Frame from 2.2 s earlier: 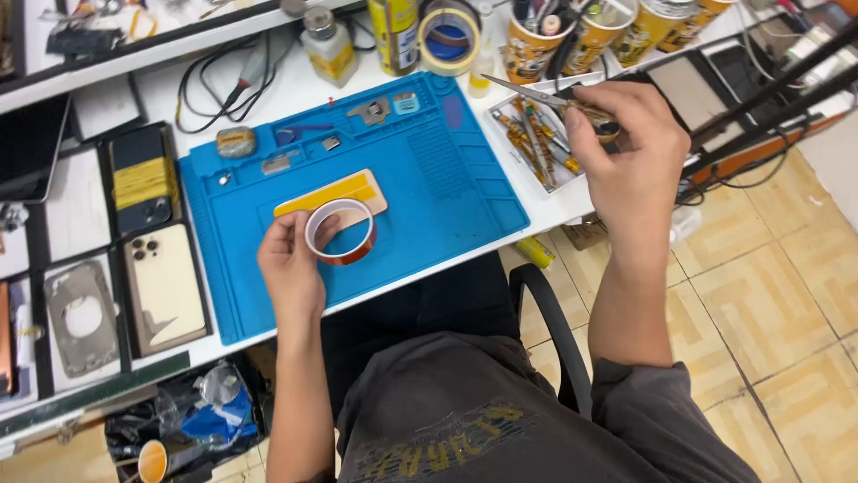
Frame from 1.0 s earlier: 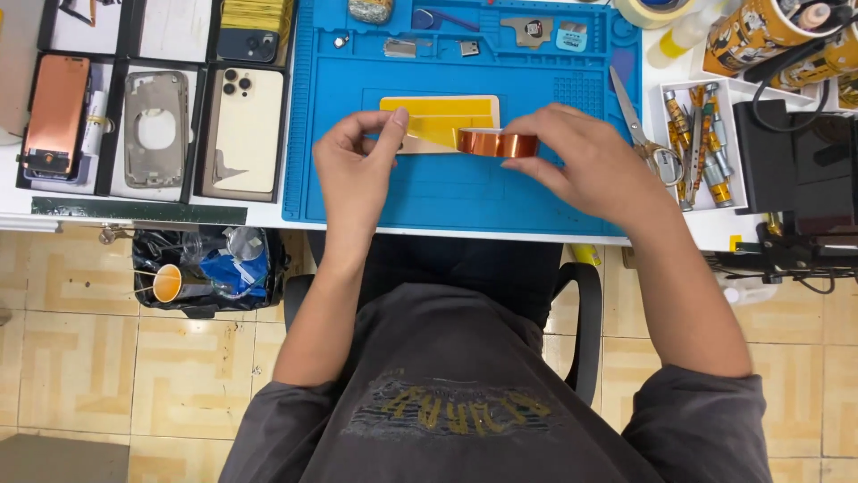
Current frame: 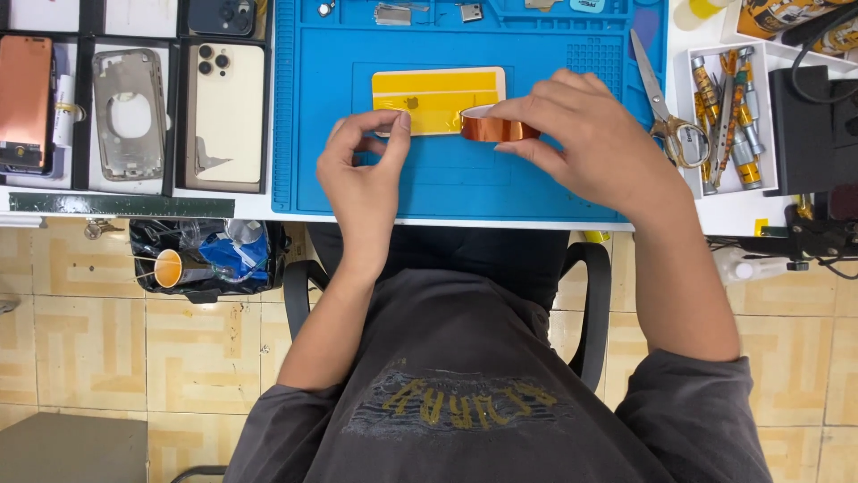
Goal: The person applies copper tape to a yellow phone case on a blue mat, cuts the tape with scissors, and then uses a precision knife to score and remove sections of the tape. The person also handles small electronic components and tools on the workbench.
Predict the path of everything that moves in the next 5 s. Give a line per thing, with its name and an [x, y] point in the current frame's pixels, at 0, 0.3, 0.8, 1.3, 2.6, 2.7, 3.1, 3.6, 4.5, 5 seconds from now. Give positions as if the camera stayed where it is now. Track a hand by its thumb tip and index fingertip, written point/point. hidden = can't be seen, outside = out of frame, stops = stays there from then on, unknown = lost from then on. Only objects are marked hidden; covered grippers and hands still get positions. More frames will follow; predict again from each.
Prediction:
roll of copper-colored tape: [497, 125] [502, 122] [490, 114] [490, 114] [490, 114] [488, 115] [521, 111] [596, 113] [576, 108] [504, 110]
left hand: [405, 118]/[400, 112] [418, 122]/[408, 115] [412, 122]/[402, 115] [411, 121]/[400, 116] [434, 163]/[402, 111] [438, 159]/[415, 99] [441, 174]/[418, 101] [437, 142]/[423, 81] [509, 127]/[517, 111] [429, 106]/[427, 108]
right hand: [508, 154]/[495, 113] [508, 145]/[494, 107] [485, 134]/[472, 98] [484, 136]/[468, 99] [507, 120]/[476, 73] [504, 120]/[470, 70] [553, 110]/[500, 64] [633, 104]/[584, 60] [614, 87]/[563, 47] [529, 107]/[489, 64]

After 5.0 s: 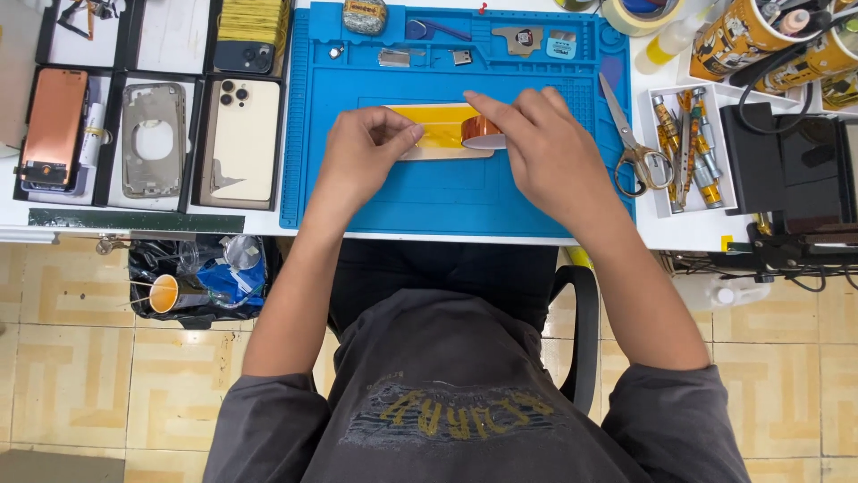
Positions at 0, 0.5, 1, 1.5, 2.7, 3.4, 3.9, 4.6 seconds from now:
roll of copper-colored tape: [488, 133] [466, 143] [468, 141] [470, 139] [470, 132] [501, 133] [511, 138] [505, 133]
left hand: [423, 129]/[421, 131] [405, 146]/[396, 141] [405, 147]/[396, 143] [413, 144]/[402, 145] [432, 193]/[403, 142] [431, 196]/[404, 142] stops
right hand: [510, 130]/[475, 93] [483, 140]/[445, 120] [487, 138]/[447, 116] [489, 138]/[455, 101] [486, 136]/[449, 96] [520, 129]/[480, 94] [523, 136]/[489, 105] [499, 149]/[485, 113]

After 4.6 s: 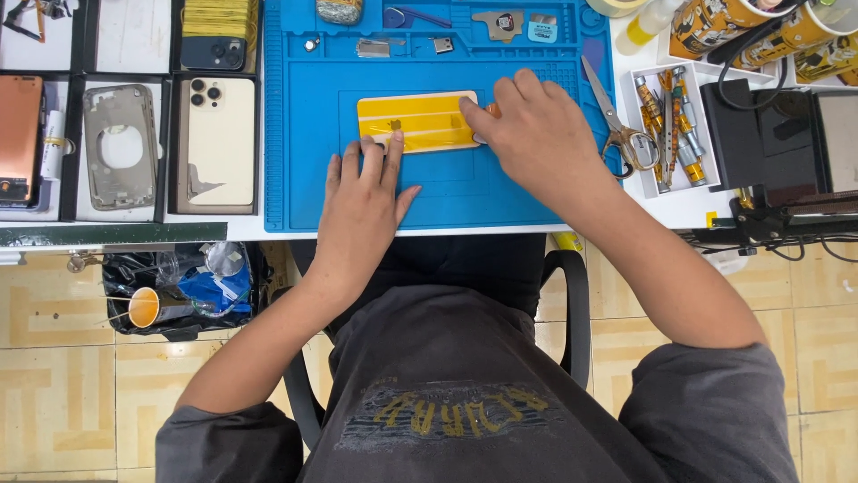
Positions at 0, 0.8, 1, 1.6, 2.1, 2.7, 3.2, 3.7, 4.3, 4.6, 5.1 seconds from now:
roll of copper-colored tape: [493, 118] [504, 122] [505, 119] [512, 121] [518, 118] [526, 115] [496, 102] [473, 101] [470, 99] [475, 91] [483, 31]
metal scissors with brass handles: [614, 125] [614, 125] [614, 125] [614, 125] [614, 125] [618, 116] [609, 169] [499, 201] [494, 187] [496, 180] [590, 136]
left hand: [415, 188]/[397, 132] [440, 175]/[426, 129] [457, 184]/[456, 128] [467, 178]/[466, 129] [473, 183]/[472, 129] [482, 124]/[497, 79] [481, 118]/[483, 108] [462, 128]/[469, 106] [453, 127]/[466, 109] [456, 128]/[469, 109] [475, 54]/[485, 23]
right hand: [488, 135]/[472, 98] [514, 124]/[510, 59] [519, 121]/[518, 70] [541, 123]/[502, 79] [546, 115]/[508, 70] [635, 155]/[633, 118] [614, 201]/[610, 173] [487, 233]/[503, 209] [487, 215]/[501, 189] [498, 211]/[504, 185] [591, 162]/[603, 142]

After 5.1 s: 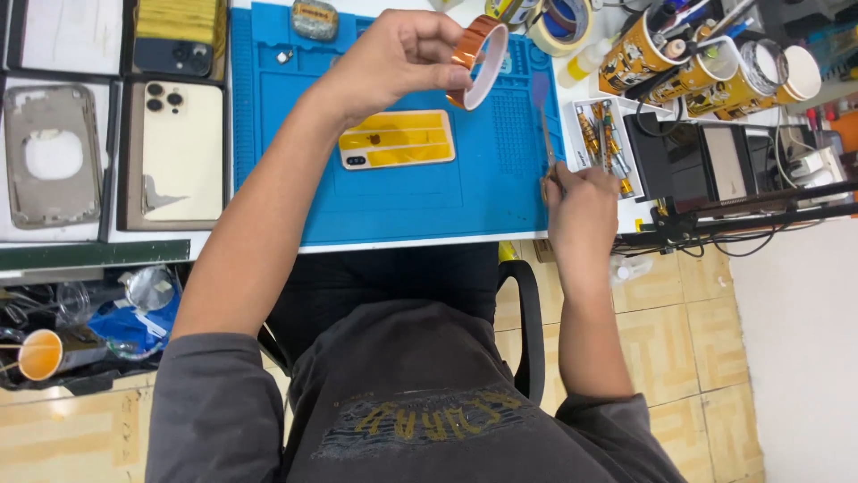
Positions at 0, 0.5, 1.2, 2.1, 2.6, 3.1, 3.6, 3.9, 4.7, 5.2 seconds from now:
roll of copper-colored tape: [477, 62] [484, 58] [465, 4] [473, 44] [481, 4] [481, 64] [471, 76] [461, 83] [481, 70] outside
metal scissors with brass handles: [550, 158] [581, 150] stops
left hand: [470, 81]/[478, 55] [472, 66]/[475, 64] outside [456, 14]/[451, 18] [469, 29]/[471, 28] [472, 31]/[479, 33] [470, 41]/[482, 20] [470, 42]/[480, 37] [476, 32]/[478, 34] outside
right hand: [551, 180]/[559, 163] [463, 82]/[454, 56] [460, 57]/[457, 52] [457, 60]/[484, 49] [473, 42]/outside [498, 23]/outside [487, 36]/[498, 1] [478, 43]/[498, 4] [475, 46]/[474, 3] outside

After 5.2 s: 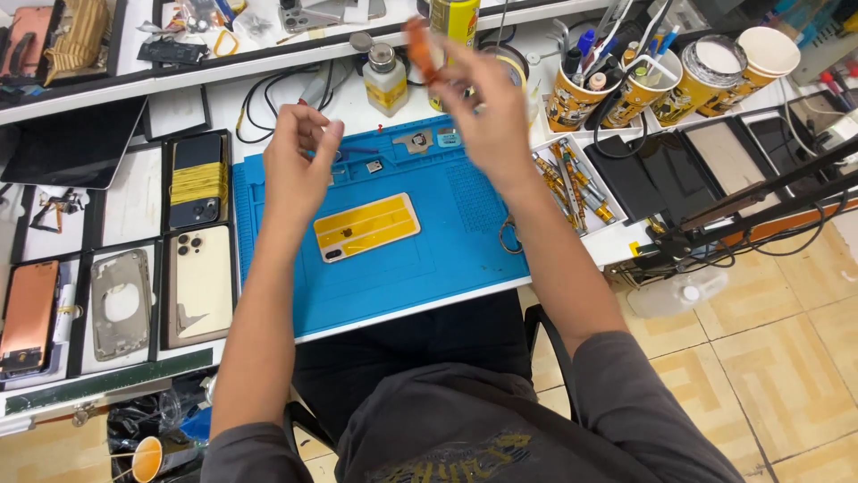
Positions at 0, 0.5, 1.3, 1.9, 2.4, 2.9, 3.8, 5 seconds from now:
roll of copper-colored tape: [425, 54] [494, 79] stops
left hand: [337, 124]/[325, 124] [367, 261]/[362, 196] [382, 242]/[371, 204] [462, 404]/[461, 410] [467, 416]/[450, 431] [466, 416]/[463, 422] [460, 413]/[448, 429] [464, 410]/[464, 413]
right hand: [435, 90]/[442, 38] [511, 70]/[502, 63] [407, 247]/[422, 215] outside outside outside outside outside

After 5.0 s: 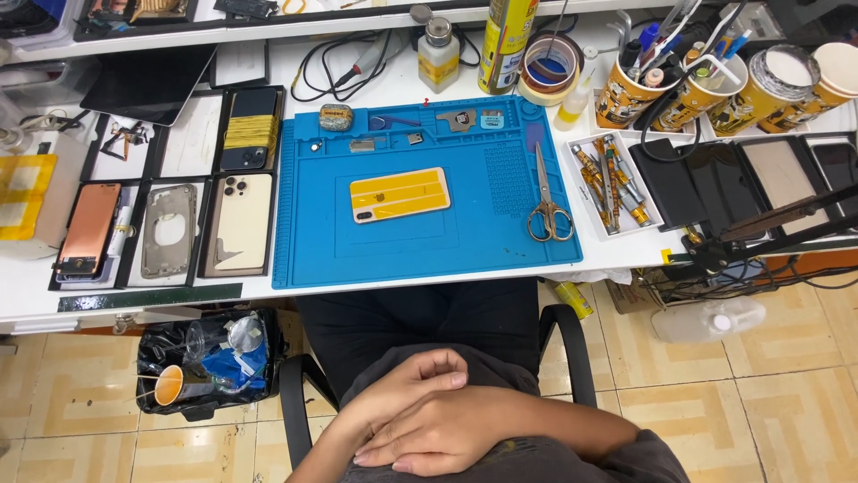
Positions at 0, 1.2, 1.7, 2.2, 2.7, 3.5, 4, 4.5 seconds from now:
metal scissors with brass handles: [546, 196] [555, 193] [734, 128] hidden hidden hidden hidden hidden
phone with yellow tape strips on its back: [399, 195] [399, 195] [399, 195] [399, 195] [399, 195] [429, 220] [429, 204] [433, 201]
slim metal precision knife: hidden hidden hidden hidden hidden [652, 188] [587, 197] [641, 200]
left hand: [466, 376]/[466, 380] outside outside outside [430, 238]/[433, 177] [426, 247]/[430, 195] [413, 220]/[424, 197] [413, 220]/[420, 195]
right hand: [399, 462]/[362, 460] [536, 223]/[547, 205] [715, 107]/[709, 115] [636, 34]/[663, 21] [723, 249]/[714, 242] [658, 195]/[659, 183] [612, 209]/[611, 193] [652, 196]/[646, 200]

